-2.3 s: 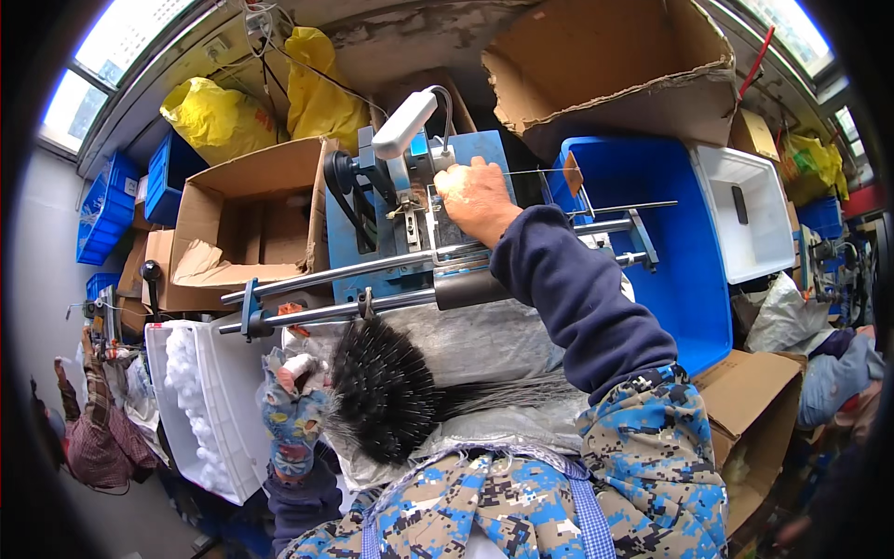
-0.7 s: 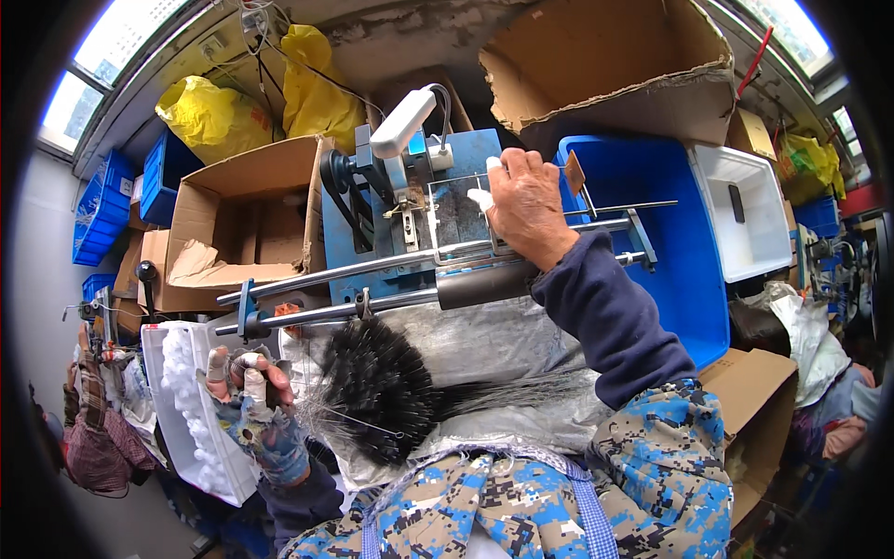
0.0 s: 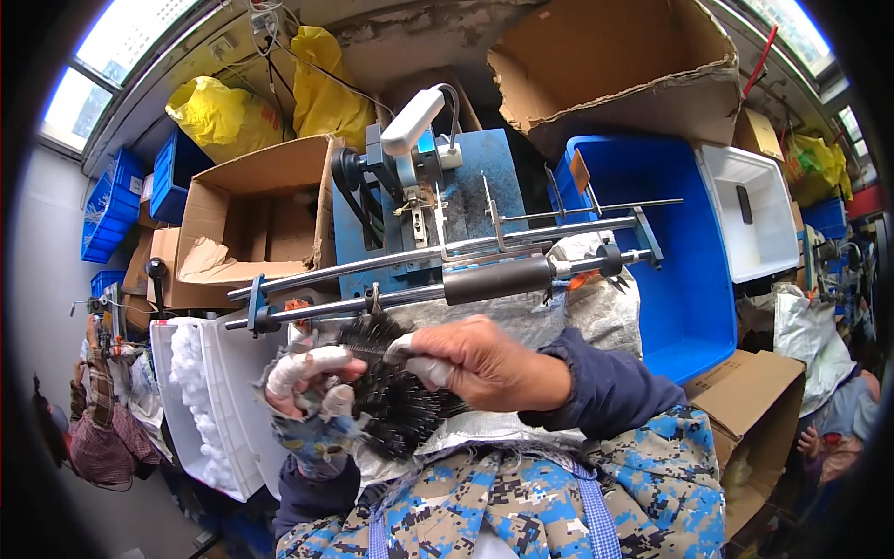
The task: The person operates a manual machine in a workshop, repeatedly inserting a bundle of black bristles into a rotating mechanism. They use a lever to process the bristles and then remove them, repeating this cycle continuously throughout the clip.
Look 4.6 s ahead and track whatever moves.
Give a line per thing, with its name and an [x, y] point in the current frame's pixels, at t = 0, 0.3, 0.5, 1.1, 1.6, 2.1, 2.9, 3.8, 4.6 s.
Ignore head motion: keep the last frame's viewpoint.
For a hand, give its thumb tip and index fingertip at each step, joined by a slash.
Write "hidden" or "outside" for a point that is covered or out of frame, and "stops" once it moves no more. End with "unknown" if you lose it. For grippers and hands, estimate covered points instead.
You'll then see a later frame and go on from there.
sliding metal carriage with dark roller handle: [496, 279] [496, 279] [496, 279] [496, 279] [496, 279] [488, 283] [436, 293] [487, 281] [487, 281]
thin wire brush with black bristles: [369, 354] [513, 188] [524, 175] [526, 175] [522, 175] [512, 171] [473, 176] hidden hidden
thin wire brush with black bristles: hidden hidden hidden hidden hidden hidden hidden [416, 345] [519, 170]
left hand: [344, 389]/[309, 351] [326, 356]/[313, 334] [332, 371]/[332, 358] [357, 390]/[343, 364] [356, 379]/[351, 373] [351, 376]/[348, 367] [377, 358]/[376, 350] [410, 382]/[407, 361] [265, 395]/[190, 356]
right hand: [421, 373]/[393, 360] [474, 192]/[467, 186] [470, 190]/[469, 185] [470, 191]/[469, 186] [470, 193]/[467, 188] [473, 203]/[483, 171] [428, 229]/[444, 198] [439, 323]/[417, 326] [456, 190]/[455, 187]

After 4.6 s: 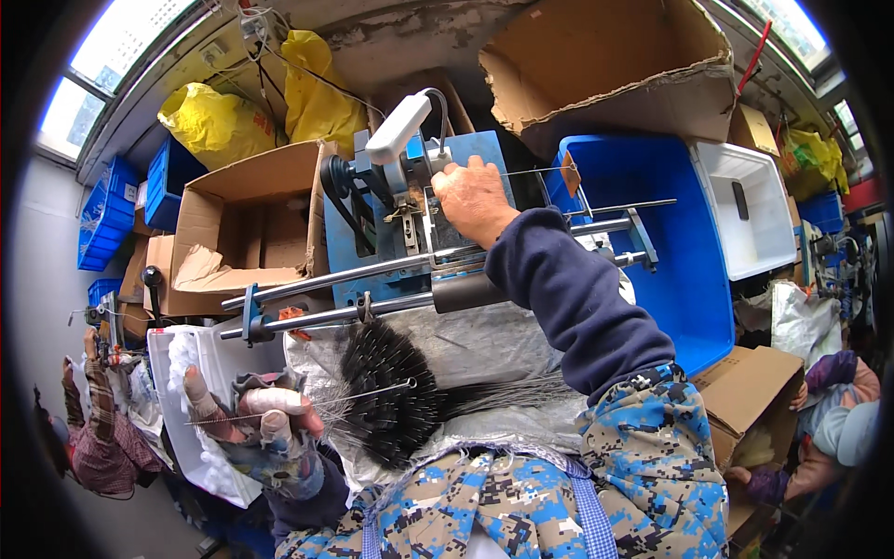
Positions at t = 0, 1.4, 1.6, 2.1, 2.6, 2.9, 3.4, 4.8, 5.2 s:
thin wire brush with black bristles: [511, 173] [500, 176] [521, 170] [488, 177] [455, 183] [452, 181] [500, 175] hidden hidden
thin wire brush with black bristles: [324, 402] hidden hidden hidden hidden hidden [276, 278] [509, 175] [513, 171]
left hand: [259, 407]/[184, 368] [382, 321]/[348, 241] [521, 213]/[518, 169] [607, 178]/[602, 154] [599, 186]/[600, 161] [589, 192]/[595, 164] [297, 303]/[292, 268] [340, 369]/[344, 349] [278, 417]/[261, 372]
right hand: [447, 195]/[447, 191] [467, 230]/[478, 192] [459, 237]/[462, 197] [485, 243]/[485, 204] [442, 240]/[439, 204] [432, 236]/[424, 204] [509, 180]/[508, 176] [451, 196]/[450, 191] [456, 193]/[458, 172]

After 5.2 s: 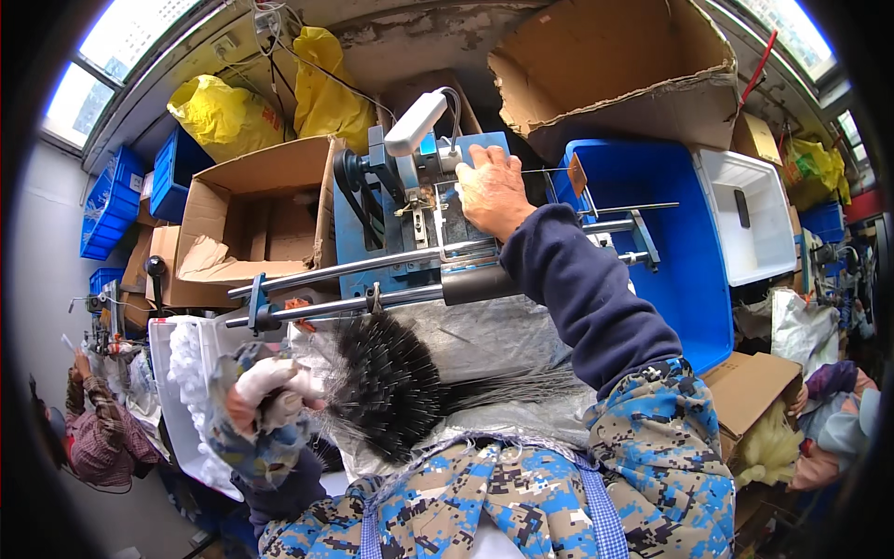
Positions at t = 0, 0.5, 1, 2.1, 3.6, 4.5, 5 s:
sliding metal carriage with dark roller handle: [483, 285] [477, 286] [451, 291] [483, 286] [483, 286] [425, 294] [489, 282]
thin wire brush with black bristles: [520, 170] [495, 173] [476, 178] hidden hidden hidden hidden
thin wire brush with black bristles: hidden [334, 420] [356, 408] [508, 210] [520, 171] [457, 180] [513, 173]
thin wire brush with black bristles: hidden hidden hidden hidden [346, 403] [371, 393] [373, 382]
left hand: [288, 402]/[273, 356] [237, 397]/[218, 342] [276, 367]/[273, 324] [335, 407]/[329, 382] [290, 386]/[223, 324] [319, 363]/[265, 309] [296, 343]/[268, 302]
right hand: [464, 191]/[466, 171] [461, 224]/[480, 180] [444, 230]/[459, 191] [472, 213]/[468, 205] [460, 189]/[454, 182] [413, 234]/[431, 196] [516, 184]/[514, 177]

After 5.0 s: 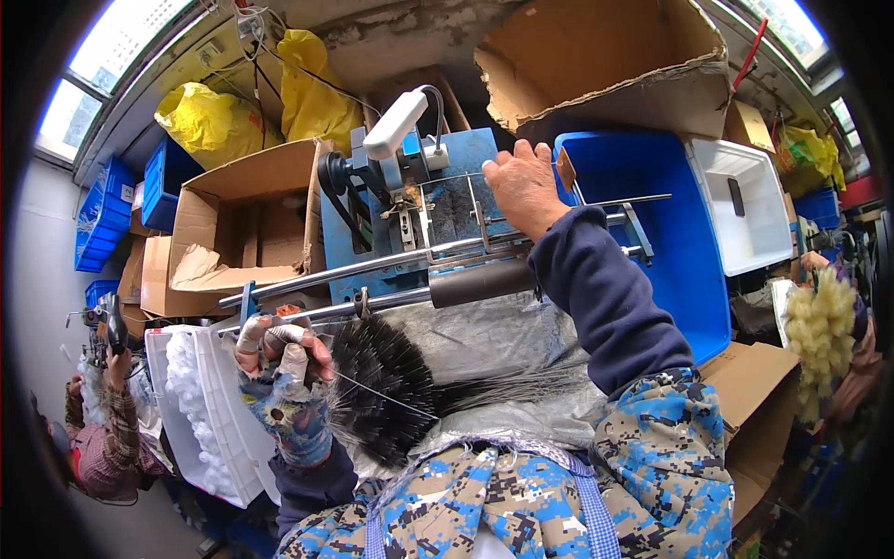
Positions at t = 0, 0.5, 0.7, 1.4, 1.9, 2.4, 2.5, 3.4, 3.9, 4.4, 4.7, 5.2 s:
sliding metal carriage with dark roller handle: [482, 284] [482, 284] [482, 284] [482, 284] [479, 282] [438, 294] [411, 300] [474, 284] stops
thin wire brush with black bristles: [363, 387] [386, 374] [480, 239] [506, 171] [496, 171] [462, 175] [444, 178] hidden hidden hidden hidden hidden
thin wire brush with black bristles: hidden hidden hidden hidden [306, 419] [343, 409] [353, 404] [361, 382] [516, 180] [510, 174] [508, 168] [487, 171]
left hand: [285, 350]/[255, 310] [379, 384]/[348, 359] [356, 385]/[343, 352] [321, 377]/[321, 362] [218, 406]/[209, 375] [254, 384]/[237, 350] [280, 378]/[240, 342] [301, 367]/[277, 347] [375, 359]/[371, 345] [279, 381]/[272, 369] [251, 392]/[257, 376] [255, 387]/[260, 369]
right hand: [504, 181]/[502, 175] [401, 395]/[384, 370] [458, 240]/[448, 228] [444, 193]/[443, 190] [465, 219]/[476, 179] [422, 229]/[439, 185] [402, 234]/[416, 204] [457, 374]/[450, 340] [453, 194]/[450, 191] [449, 188]/[443, 186] [446, 190]/[442, 184] [458, 225]/[473, 184]

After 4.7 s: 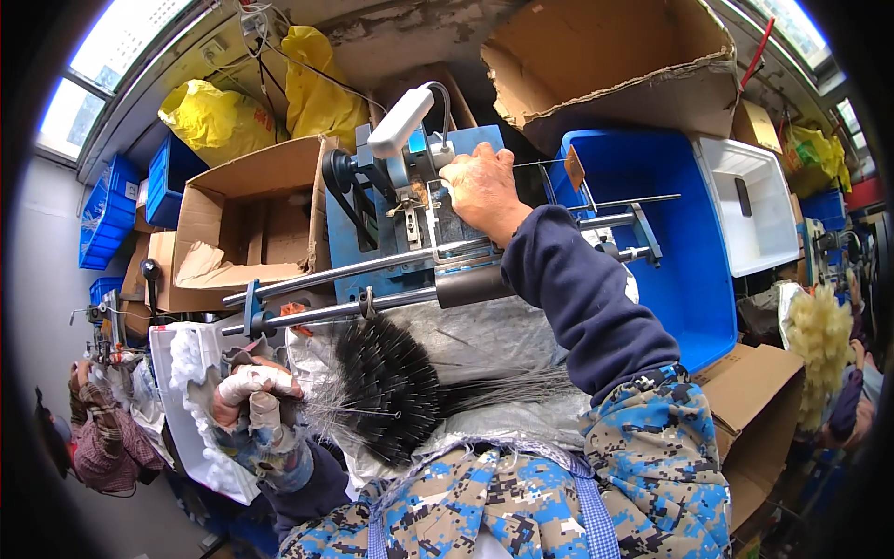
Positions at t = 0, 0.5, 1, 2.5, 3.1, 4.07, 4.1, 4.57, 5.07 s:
sliding metal carriage with dark roller handle: [478, 286] [483, 285] [440, 294] [480, 284] [480, 284] [480, 284] [480, 284] [486, 283] hidden
thin wire brush with black bristles: [515, 165] [495, 168] [465, 174] hidden hidden hidden hidden hidden hidden
thin wire brush with black bristles: [332, 408] [347, 407] [352, 403] [406, 380] [515, 168] [515, 165] [507, 166] [499, 167] [494, 170]
left hand: [253, 393]/[260, 376] [258, 387]/[263, 369] [271, 373]/[276, 360] [399, 391]/[389, 375] [357, 382]/[349, 368] [346, 376]/[349, 341] [340, 376]/[344, 340] [382, 334]/[382, 285] [609, 160]/[595, 152]
right hand: [453, 188]/[449, 182] [465, 223]/[480, 181] [429, 231]/[444, 184] [434, 398]/[411, 383] [456, 189]/[455, 185] [458, 190]/[460, 175] [460, 192]/[463, 170] [472, 222]/[484, 184] [483, 236]/[490, 203]

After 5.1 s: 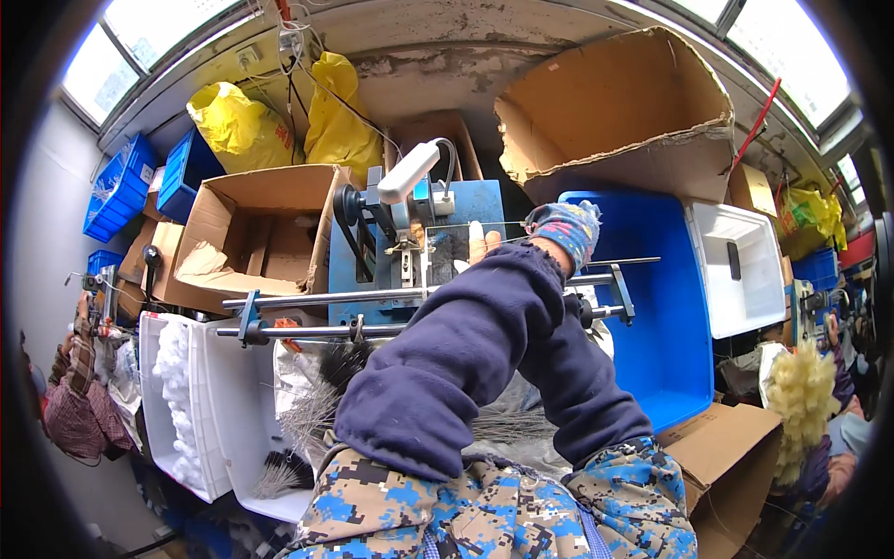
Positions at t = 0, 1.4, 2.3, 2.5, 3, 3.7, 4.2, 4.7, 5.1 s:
sliding metal carriage with dark roller handle: hidden [467, 325] [461, 327] [461, 327] [461, 327] [465, 328] [445, 330] [471, 329] [473, 323]
thin wire brush with black bristles: hidden hidden [467, 290] [514, 230] [512, 229] [497, 223] [478, 223] [496, 223] [492, 252]
left hand: [596, 223]/[584, 214] [264, 213]/[332, 186] [341, 388]/[325, 347] [351, 402]/[353, 365] [347, 400]/[361, 373] [245, 378]/[231, 329] [258, 362]/[266, 329] [282, 369]/[243, 328] [238, 362]/[222, 336]
right hand: [472, 283]/[483, 253] [480, 253]/[486, 231] [450, 302]/[438, 281] [460, 236]/[458, 234] [460, 237]/[459, 232] [461, 247]/[472, 222] [438, 266]/[459, 228] [471, 267]/[482, 240] [517, 271]/[514, 268]

